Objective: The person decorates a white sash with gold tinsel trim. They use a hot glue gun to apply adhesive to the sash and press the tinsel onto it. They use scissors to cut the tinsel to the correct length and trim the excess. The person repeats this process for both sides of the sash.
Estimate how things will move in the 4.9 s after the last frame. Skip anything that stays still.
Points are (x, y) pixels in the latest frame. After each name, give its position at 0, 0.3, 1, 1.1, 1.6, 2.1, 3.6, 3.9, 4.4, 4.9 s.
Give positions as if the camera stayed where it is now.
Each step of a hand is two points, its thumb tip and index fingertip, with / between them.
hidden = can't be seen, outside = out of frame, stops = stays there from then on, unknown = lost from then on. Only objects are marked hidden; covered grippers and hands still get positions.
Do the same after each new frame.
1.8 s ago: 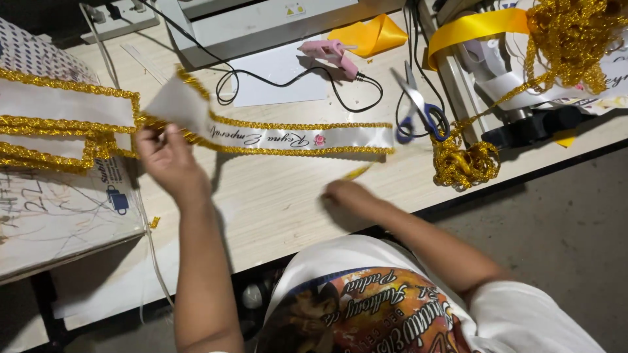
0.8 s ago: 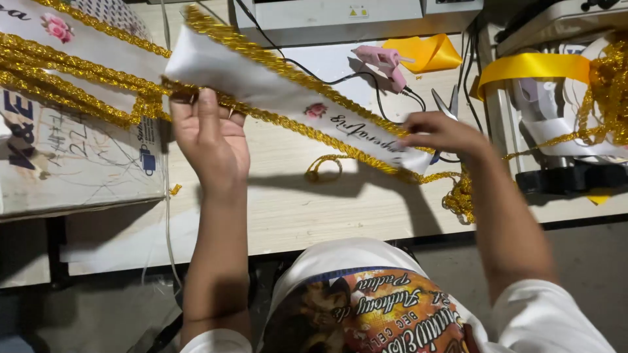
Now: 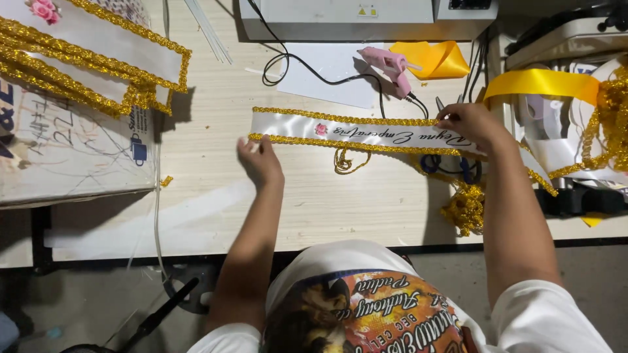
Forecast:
white printed sash with gold edging: (392, 135) (394, 134) (411, 151) (401, 154) (384, 158) (380, 155) (380, 161) (382, 160) (382, 153) (377, 152)
gold tinsel trim strand: (351, 162) (351, 162) (307, 174) (302, 175) (283, 190) (271, 198) (289, 174) (286, 173) (264, 176) (268, 173)
pink hot glue gun: (389, 65) (389, 65) (389, 65) (389, 65) (389, 65) (389, 65) (387, 65) (384, 61) (290, 107) (268, 129)
left hand: (265, 136)/(241, 139) (350, 176)/(345, 158) (299, 197)/(302, 201) (292, 193)/(297, 195) (256, 164)/(255, 154) (237, 154)/(254, 146) (275, 176)/(272, 174) (273, 174)/(272, 172) (283, 175)/(280, 166) (282, 174)/(279, 166)
right hand: (438, 127)/(440, 121) (431, 124)/(433, 118) (356, 144)/(357, 132) (344, 157)/(343, 144) (330, 187)/(329, 189) (354, 181)/(351, 172) (382, 81)/(391, 77) (378, 77)/(385, 65) (284, 119)/(288, 114) (259, 139)/(264, 129)

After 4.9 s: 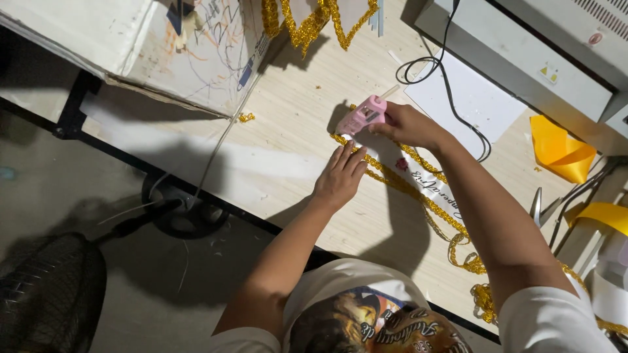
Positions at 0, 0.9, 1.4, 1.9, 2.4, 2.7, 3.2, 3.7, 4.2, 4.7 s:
white printed sash with gold edging: (442, 196) (442, 198) (444, 198) (444, 199) (445, 199) (461, 213) (465, 213) (471, 218) (477, 221) (431, 185)
gold tinsel trim strand: (402, 188) (403, 190) (403, 190) (404, 190) (406, 189) (397, 186) (420, 201) (424, 206) (381, 176) (357, 117)
pink hot glue gun: (363, 115) (366, 110) (373, 102) (383, 92) (382, 96) (442, 101) (534, 128) (522, 131) (529, 118) (529, 118)
left hand: (360, 172)/(362, 162) (360, 171)/(362, 164) (361, 172)/(362, 164) (361, 172)/(362, 164) (360, 170)/(363, 162) (361, 171)/(364, 162) (363, 169)/(362, 165) (363, 168)/(364, 165) (368, 173)/(369, 166) (336, 124)/(337, 119)
right hand: (370, 129)/(374, 119) (373, 124)/(379, 115) (381, 116)/(385, 108) (388, 107)/(396, 97) (388, 112)/(398, 100) (444, 119)/(445, 115) (522, 140)/(531, 140) (509, 147)/(520, 139) (413, 169)/(411, 165) (370, 109)/(368, 114)

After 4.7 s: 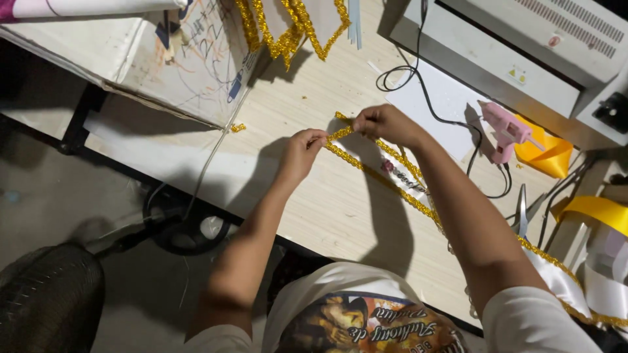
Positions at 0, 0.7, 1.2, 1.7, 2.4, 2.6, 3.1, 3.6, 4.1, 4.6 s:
white printed sash with gold edging: (417, 194) (407, 184) (404, 183) (402, 183) (400, 179) (402, 181) (406, 181) (443, 193) stops
gold tinsel trim strand: (343, 132) (380, 135) (379, 136) (384, 141) (386, 146) (384, 140) (385, 135) (384, 131) (385, 135) (386, 136)
left hand: (324, 140)/(325, 135) (324, 133)/(321, 131) (325, 136)/(322, 128) (326, 137)/(325, 133) (315, 144)/(321, 136) (317, 152)/(322, 141) (321, 150)/(324, 140) stops
right hand: (355, 125)/(354, 129) (338, 107)/(346, 109) (338, 110)/(348, 108) (340, 112)/(346, 108) (340, 112)/(350, 102) (342, 112)/(350, 103) (350, 107)/(357, 98) (342, 129)/(337, 115) (332, 131)/(336, 119) (326, 135)/(340, 114)

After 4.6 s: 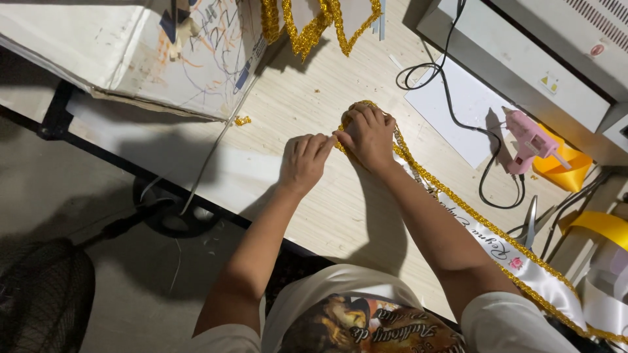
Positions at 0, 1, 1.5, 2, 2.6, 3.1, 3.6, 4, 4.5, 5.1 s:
white printed sash with gold edging: (451, 209) (456, 213) (473, 223) (491, 238) (489, 235) (455, 216) (455, 220) stops
gold tinsel trim strand: (400, 142) (401, 143) (406, 143) (412, 139) (416, 138) (408, 143) (404, 150) (404, 150) (407, 153) (409, 152)
left hand: (327, 148)/(331, 137) (330, 154)/(335, 142) (330, 155)/(335, 145) (320, 157)/(342, 144) (331, 155)/(340, 143) (326, 133)/(326, 125) (356, 110)/(354, 108) (351, 112)/(350, 100) (346, 119)/(352, 109) (342, 124)/(356, 111)
right hand: (335, 134)/(352, 112) (350, 124)/(349, 117) (355, 118)/(350, 115) (356, 114)/(356, 111) (358, 109)/(365, 106) (358, 129)/(358, 121) (358, 133)/(357, 122) stops

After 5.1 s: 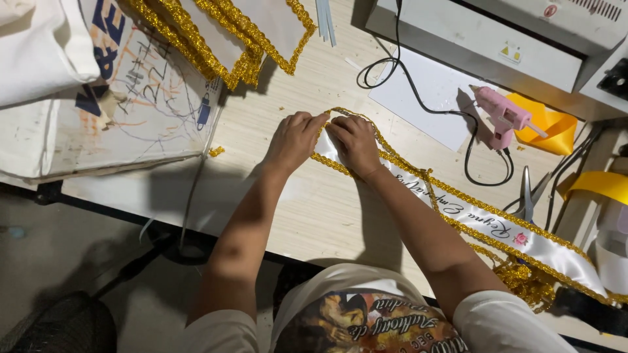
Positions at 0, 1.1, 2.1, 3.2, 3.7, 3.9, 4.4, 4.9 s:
white printed sash with gold edging: (446, 204) (447, 205) (450, 206) (448, 208) (448, 209) (455, 209) (453, 210) (459, 216)
gold tinsel trim strand: (386, 144) (386, 142) (393, 145) (385, 143) (387, 141) (398, 143) (385, 145) (424, 175)
left hand: (315, 130)/(325, 115) (320, 131)/(326, 108) (306, 156)/(311, 146) (307, 156)/(313, 148) (305, 156)/(313, 146) (305, 155)/(313, 146) (305, 156)/(314, 147) (301, 148)/(308, 139)
right hand: (333, 137)/(329, 125) (336, 141)/(324, 123) (339, 137)/(330, 122) (336, 118)/(336, 114) (329, 114)/(340, 112) (349, 103)/(349, 103) (329, 155)/(325, 128) (329, 124)/(329, 114)

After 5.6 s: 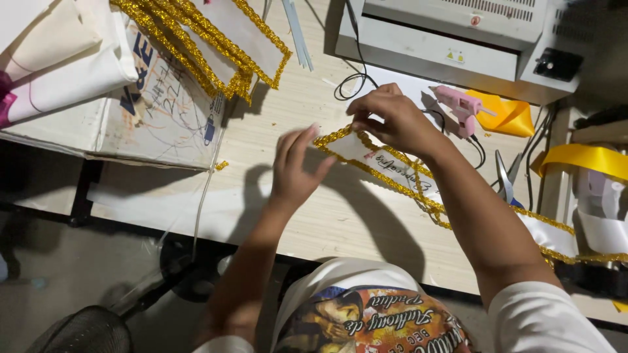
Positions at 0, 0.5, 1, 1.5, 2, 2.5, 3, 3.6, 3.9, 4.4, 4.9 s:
white printed sash with gold edging: (424, 186) (456, 196) (460, 198) (456, 199) (465, 201) (461, 192) (463, 192) (404, 188) (394, 187) (393, 192) (393, 195)
gold tinsel trim strand: (416, 175) (417, 170) (422, 158) (421, 164) (429, 165) (412, 158) (409, 162) (374, 150) stops
blue-handled scissors: (507, 184) (507, 184) (507, 184) (507, 184) (510, 194) (561, 253) (468, 221) (401, 179) (393, 175) (389, 173) (388, 173)
left hand: (333, 157)/(314, 127) (356, 143)/(367, 127) (351, 141)/(367, 134) (358, 134)/(369, 124) (369, 144)/(383, 132) (353, 137)/(365, 123) (353, 141)/(368, 119) (341, 156)/(354, 129) (344, 159)/(356, 132) (340, 154)/(352, 130) (346, 157)/(358, 135)
right hand: (352, 128)/(350, 114) (408, 105)/(405, 97) (534, 173)/(530, 173) (508, 241)/(515, 230) (475, 217)/(505, 217) (545, 261)/(558, 263) (466, 237)/(449, 194) (421, 224)/(385, 171) (412, 219)/(375, 167) (413, 212)/(372, 165) (413, 211)/(373, 166)

